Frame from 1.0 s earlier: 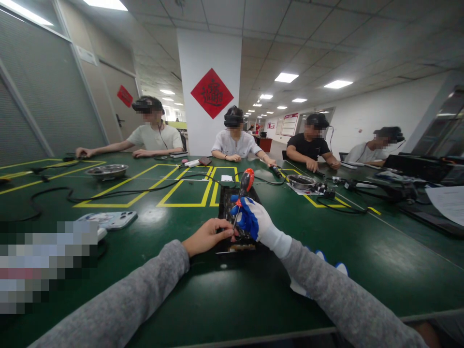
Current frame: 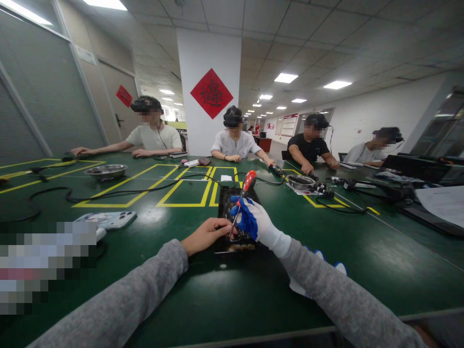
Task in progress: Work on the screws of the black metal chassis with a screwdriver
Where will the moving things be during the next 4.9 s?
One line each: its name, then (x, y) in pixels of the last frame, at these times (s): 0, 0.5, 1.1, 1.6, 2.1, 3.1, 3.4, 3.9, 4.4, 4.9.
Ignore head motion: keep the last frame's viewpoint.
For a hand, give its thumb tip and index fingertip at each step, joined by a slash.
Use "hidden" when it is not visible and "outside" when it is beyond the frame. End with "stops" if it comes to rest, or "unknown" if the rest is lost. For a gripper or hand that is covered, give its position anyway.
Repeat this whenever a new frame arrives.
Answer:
red and black screwdriver: (242, 197) (252, 194) (248, 195) (264, 189) (266, 193) (268, 191) (267, 192) (267, 192) (261, 195) (260, 195)
left hand: (233, 229)/(236, 235) (233, 225)/(236, 228) (230, 221)/(235, 221) (241, 227)/(239, 220) (239, 224)/(238, 222) (238, 227)/(240, 218) (228, 216)/(229, 208) (213, 211)/(219, 201) (229, 210)/(236, 226) (228, 210)/(238, 231)
right hand: (245, 199)/(236, 199) (251, 197)/(244, 195) (246, 202)/(243, 199) (265, 187)/(259, 189) (268, 193)/(261, 189) (270, 191)/(263, 188) (270, 191)/(262, 190) (268, 193)/(260, 190) (262, 197)/(254, 195) (260, 198)/(253, 196)

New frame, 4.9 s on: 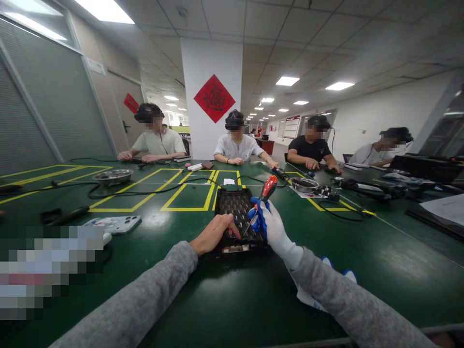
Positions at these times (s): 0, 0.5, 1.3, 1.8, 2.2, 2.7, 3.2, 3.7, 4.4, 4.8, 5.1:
left hand: (231, 215)/(241, 236) (229, 213)/(241, 237) (244, 231)/(242, 234) (245, 229)/(247, 231) (243, 231)/(246, 231) (241, 224)/(244, 231) (243, 236)/(245, 232) (244, 235)/(246, 231) (239, 240)/(246, 231) stops

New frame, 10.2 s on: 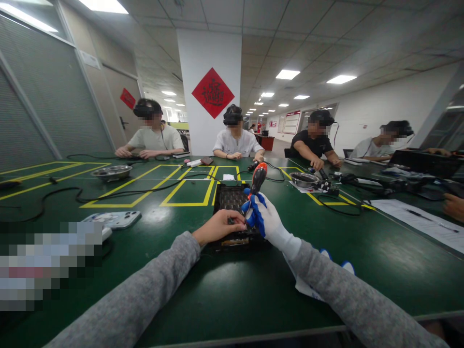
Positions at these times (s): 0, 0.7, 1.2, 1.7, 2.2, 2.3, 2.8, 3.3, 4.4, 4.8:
red and black screwdriver: (254, 189) (254, 189) (255, 190) (255, 191) (268, 195) (265, 199) (266, 198) (269, 200) (263, 198) (259, 198)
left hand: (246, 228)/(246, 227) (246, 227)/(245, 227) (246, 227)/(246, 229) (245, 228)/(246, 230) (224, 199)/(214, 209) (226, 203)/(213, 210) (229, 206)/(219, 213) (235, 220)/(234, 218) (233, 216)/(231, 223) (233, 219)/(231, 226)
right hand: (256, 198)/(249, 193) (255, 197)/(249, 193) (256, 197)/(249, 193) (257, 197)/(248, 194) (259, 195)/(258, 191) (255, 200)/(255, 197) (257, 201)/(256, 199) (265, 196)/(263, 198) (256, 202)/(255, 195) (252, 204)/(251, 197)

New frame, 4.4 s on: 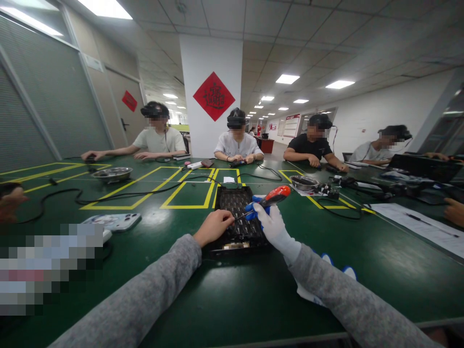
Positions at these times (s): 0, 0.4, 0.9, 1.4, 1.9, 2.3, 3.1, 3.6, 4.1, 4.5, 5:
left hand: (234, 219)/(232, 227) (234, 222)/(232, 229) (235, 213)/(232, 226) (243, 219)/(244, 233) (244, 224)/(247, 237) (245, 225)/(246, 240) (252, 229)/(248, 230) (239, 214)/(247, 233) (245, 225)/(250, 239) (251, 230)/(251, 228) (248, 232)/(248, 230)
right hand: (257, 206)/(256, 199) (253, 207)/(252, 200) (258, 203)/(257, 198) (270, 197)/(264, 201) (266, 199)/(262, 203) (265, 199)/(261, 205) (266, 197)/(259, 198) (267, 198)/(258, 195) (268, 198)/(259, 196) (267, 198)/(259, 194) (260, 200)/(254, 193)

